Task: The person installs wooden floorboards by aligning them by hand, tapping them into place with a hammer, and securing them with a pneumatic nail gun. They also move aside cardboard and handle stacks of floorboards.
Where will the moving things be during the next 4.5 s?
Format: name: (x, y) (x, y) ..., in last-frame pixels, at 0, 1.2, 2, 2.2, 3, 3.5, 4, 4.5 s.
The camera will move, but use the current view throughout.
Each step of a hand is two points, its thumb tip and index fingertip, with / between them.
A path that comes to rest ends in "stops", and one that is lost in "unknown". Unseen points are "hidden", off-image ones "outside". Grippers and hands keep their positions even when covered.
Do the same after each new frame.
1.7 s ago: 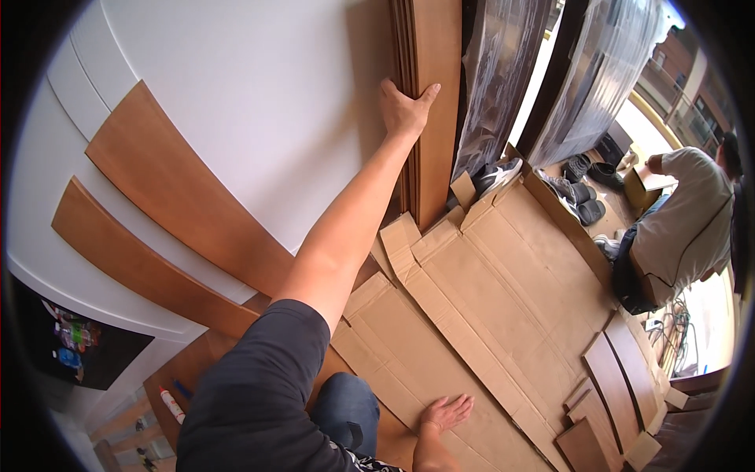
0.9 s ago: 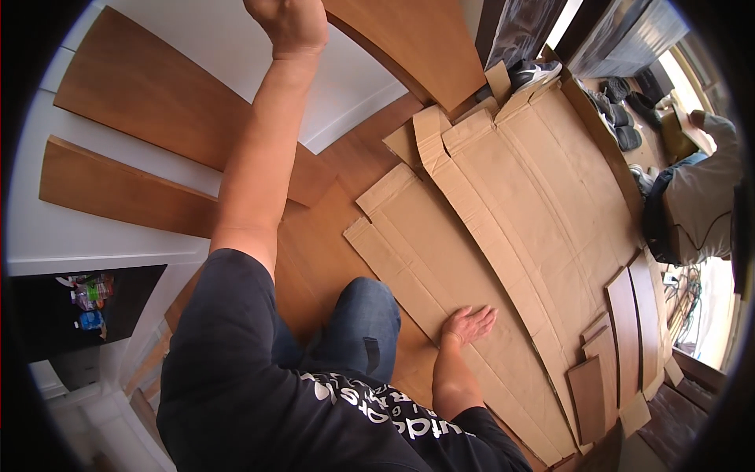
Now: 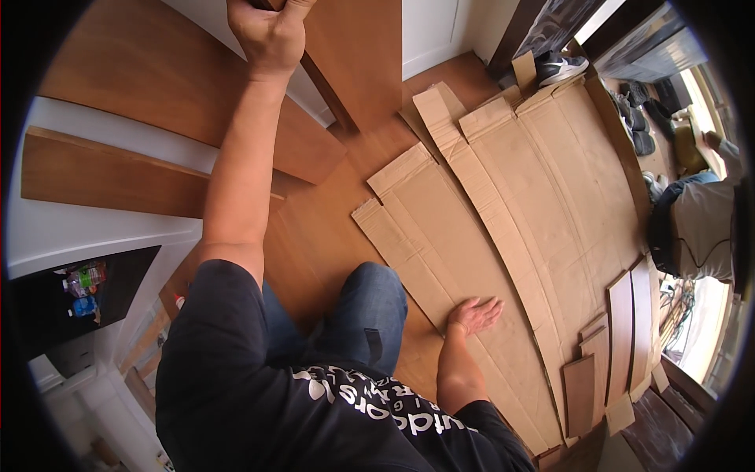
stack of long wooden floorboards: (352, 47) outside outside stops
left hand: outside outside/(230, 2) (309, 39)/(289, 14) (306, 136)/(315, 118) (252, 357)/(243, 345) (199, 336)/(201, 340) (166, 281)/(189, 269) (203, 271)/(230, 255)
right hand: (477, 299)/(498, 299) (482, 293)/(498, 293) (483, 293)/(501, 293) (485, 294)/(502, 294) (482, 266)/(503, 262) (481, 277)/(500, 275) (475, 291)/(497, 293) (455, 413)/(464, 423)

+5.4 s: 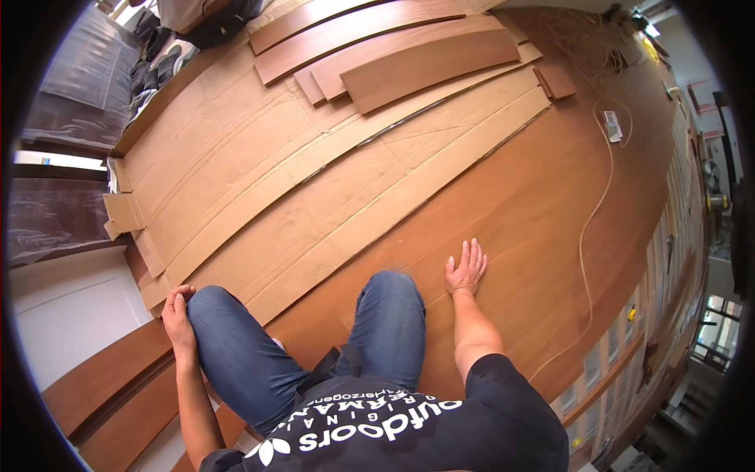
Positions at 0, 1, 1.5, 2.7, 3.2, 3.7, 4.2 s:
short brown floorboard: (432, 66) (450, 92) stops
pair of wooden floorboards: (389, 50) (389, 50) (399, 55) (302, 129) (176, 178) (64, 398) hidden
left hand: (179, 293)/(189, 288) (400, 143)/(392, 153) (317, 90)/(299, 101) (217, 206)/(216, 211) (131, 303)/(122, 272) (73, 399)/(73, 391) (83, 403)/(86, 403)
right hand: (452, 259)/(467, 242) (456, 265)/(469, 246) (457, 266)/(471, 246) (360, 117)/(353, 132) (201, 153)/(200, 160) (129, 340)/(142, 353) (311, 179)/(314, 183)

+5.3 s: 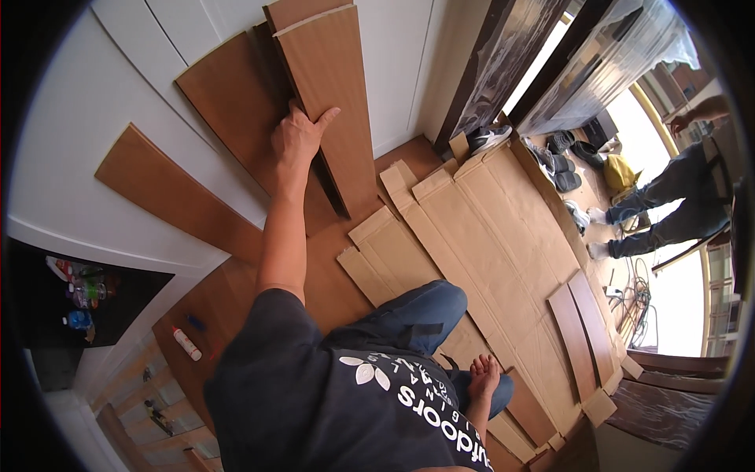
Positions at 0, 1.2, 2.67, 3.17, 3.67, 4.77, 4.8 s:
pair of wooden floorboards: (334, 106) (350, 98) stops
bundle of wooden floorboards: (573, 340) (573, 343) (577, 345) (575, 340) (547, 313) (245, 165) (247, 159)
left hand: (339, 111)/(302, 114) (517, 278)/(512, 271) (567, 314)/(569, 299) (562, 319)/(563, 302) (526, 305)/(534, 287) (274, 208)/(260, 194) (271, 202)/(258, 191)
right hand: (493, 358)/(489, 354) (566, 333)/(555, 336) (551, 334)/(551, 335) (541, 339)/(540, 340) (536, 325)/(552, 310) (413, 249)/(428, 218) (423, 256)/(437, 229)

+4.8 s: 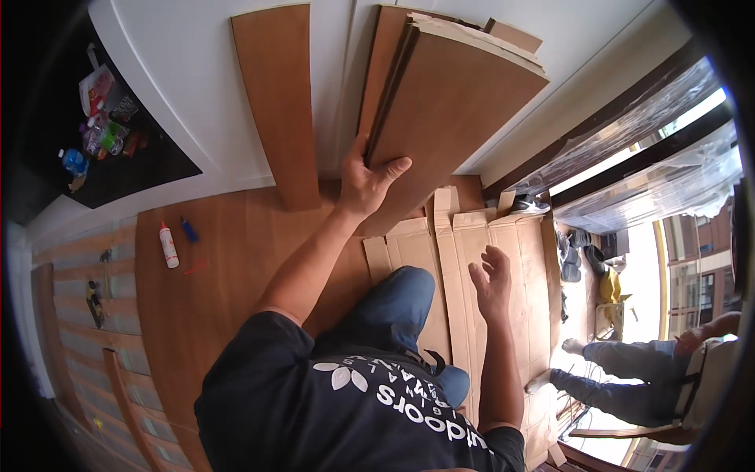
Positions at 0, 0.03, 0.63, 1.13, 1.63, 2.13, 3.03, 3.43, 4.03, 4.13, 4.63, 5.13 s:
bundle of wooden floorboards: (436, 118) (433, 113) (418, 87) (413, 84) (421, 119) (429, 135) (430, 129) (444, 113) (436, 155) (424, 163) (414, 192) (414, 192)
wide brown floorboard: (380, 59) (380, 59) (380, 59) (380, 59) (427, 54) (437, 66) (440, 55) hidden hidden hidden hidden hidden
left hand: (415, 164)/(395, 146) (409, 158)/(390, 143) (396, 123)/(380, 114) (390, 122)/(365, 106) (393, 171)/(379, 146) (397, 176)/(383, 150) (396, 167)/(381, 145) (390, 130)/(379, 121) (362, 122)/(353, 120) (354, 149)/(342, 143) (407, 260)/(403, 252) (424, 282)/(428, 277)
right hand: (473, 259)/(491, 241) (472, 269)/(488, 254) (467, 321)/(470, 318) (456, 316)/(459, 314) (441, 327)/(444, 323) (438, 339)/(441, 335) (433, 343)/(437, 338) (433, 350)/(437, 346) (429, 357)/(432, 354) (435, 360)/(439, 357) (448, 383)/(457, 385) (435, 415)/(443, 419)

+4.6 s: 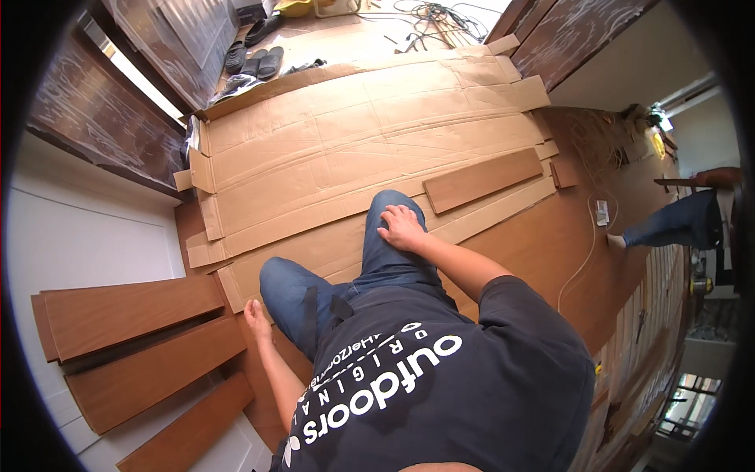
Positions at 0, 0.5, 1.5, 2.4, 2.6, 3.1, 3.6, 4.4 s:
left hand: (252, 302)/(249, 300) (272, 272)/(268, 266) (265, 274)/(265, 269) (345, 369)/(349, 363) (440, 382)/(442, 372) unknown
right hand: (378, 229)/(381, 213) (416, 248)/(423, 233) (433, 271)/(446, 253) (473, 407)/(471, 383) (466, 444)/(465, 429) outside/(507, 466) outside (583, 445)/(572, 446)

